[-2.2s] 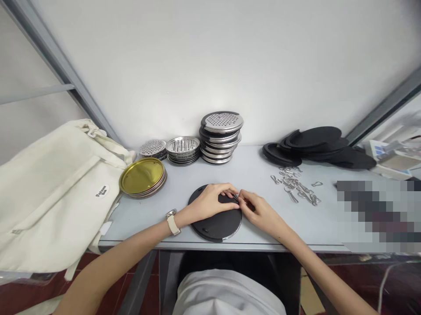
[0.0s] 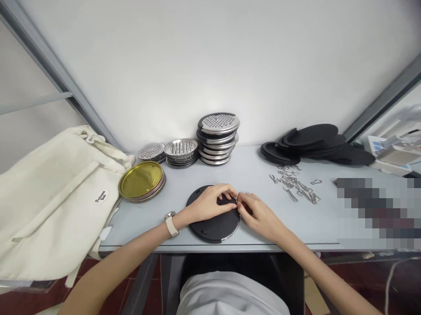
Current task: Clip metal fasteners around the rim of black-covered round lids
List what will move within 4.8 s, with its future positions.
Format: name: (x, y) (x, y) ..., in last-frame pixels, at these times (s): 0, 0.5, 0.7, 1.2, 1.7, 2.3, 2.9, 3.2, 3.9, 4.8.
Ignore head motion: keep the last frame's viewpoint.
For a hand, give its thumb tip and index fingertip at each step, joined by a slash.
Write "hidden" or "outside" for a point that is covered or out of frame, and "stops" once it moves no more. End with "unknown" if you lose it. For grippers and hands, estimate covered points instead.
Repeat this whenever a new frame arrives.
left hand: (236, 206)/(239, 199) (233, 200)/(239, 197) (232, 197)/(238, 198) (230, 197)/(235, 200) (228, 198)/(232, 201) (231, 196)/(233, 196) (233, 195)/(233, 195) (230, 191)/(232, 191) (228, 192)/(230, 192) (238, 206)/(236, 195)
right hand: (238, 203)/(243, 211) (238, 202)/(242, 208) (238, 202)/(240, 208) (238, 202)/(237, 207) (238, 199)/(243, 208) (237, 200)/(239, 204) (237, 200)/(233, 198) (237, 200)/(239, 207) (240, 197)/(241, 205) (239, 200)/(240, 209)

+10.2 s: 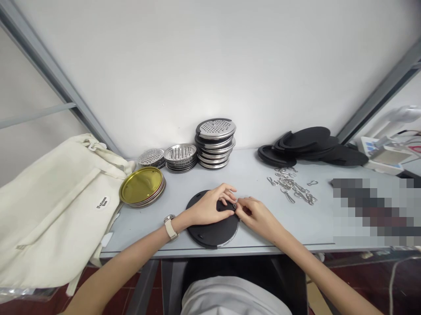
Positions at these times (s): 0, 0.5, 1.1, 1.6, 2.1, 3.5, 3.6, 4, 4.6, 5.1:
left hand: (232, 213)/(238, 193) (232, 212)/(240, 199) stops
right hand: (236, 206)/(245, 217) (237, 207)/(243, 213) (237, 208)/(248, 218) (236, 205)/(242, 212) (238, 207)/(242, 216) (236, 206)/(240, 215) (236, 206)/(240, 214) (238, 206)/(237, 212) (237, 205)/(235, 212) (237, 206)/(240, 214)

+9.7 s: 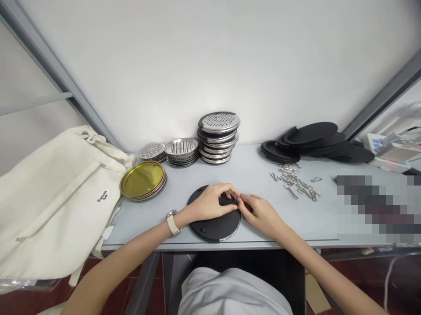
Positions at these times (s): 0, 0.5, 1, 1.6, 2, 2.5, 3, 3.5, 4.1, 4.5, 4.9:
small metal clip fastener: (236, 199) (237, 199) (237, 200) (237, 200) (237, 200) (236, 200) (236, 199) (236, 199) (237, 199) (238, 202) (244, 204)
right hand: (238, 200)/(237, 208) (239, 200)/(236, 208) (240, 202)/(240, 210) (239, 202)/(235, 206) (239, 201)/(237, 209) (238, 200)/(237, 208) (238, 200)/(235, 206) (238, 200)/(234, 205) (240, 201)/(245, 209) (242, 208)/(249, 217) (247, 207)/(253, 220)

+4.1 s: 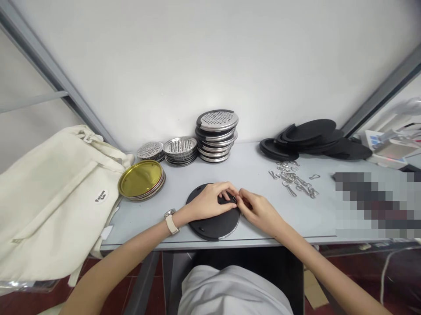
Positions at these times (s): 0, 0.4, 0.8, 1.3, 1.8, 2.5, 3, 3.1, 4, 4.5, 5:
small metal clip fastener: (236, 198) (237, 201) (243, 202) (242, 202) (243, 201) (243, 202) (243, 202) (243, 202) (243, 202) (240, 200) (239, 200)
left hand: (234, 205)/(239, 197) (234, 206)/(238, 197) (241, 208)/(244, 199) (240, 210)/(243, 200) (241, 209)/(241, 200) (241, 209)/(242, 201) (241, 209)/(244, 200) (241, 209)/(245, 201) (240, 207)/(245, 205) (239, 199)/(244, 202) (237, 196)/(241, 197)
right hand: (238, 199)/(243, 208) (241, 206)/(247, 216) (246, 206)/(251, 218) (245, 206)/(252, 218) (246, 206)/(252, 218) (245, 205)/(252, 218) (246, 206)/(251, 217) (246, 206)/(251, 218) (245, 206)/(247, 216) (243, 203)/(246, 216) (243, 205)/(247, 213)

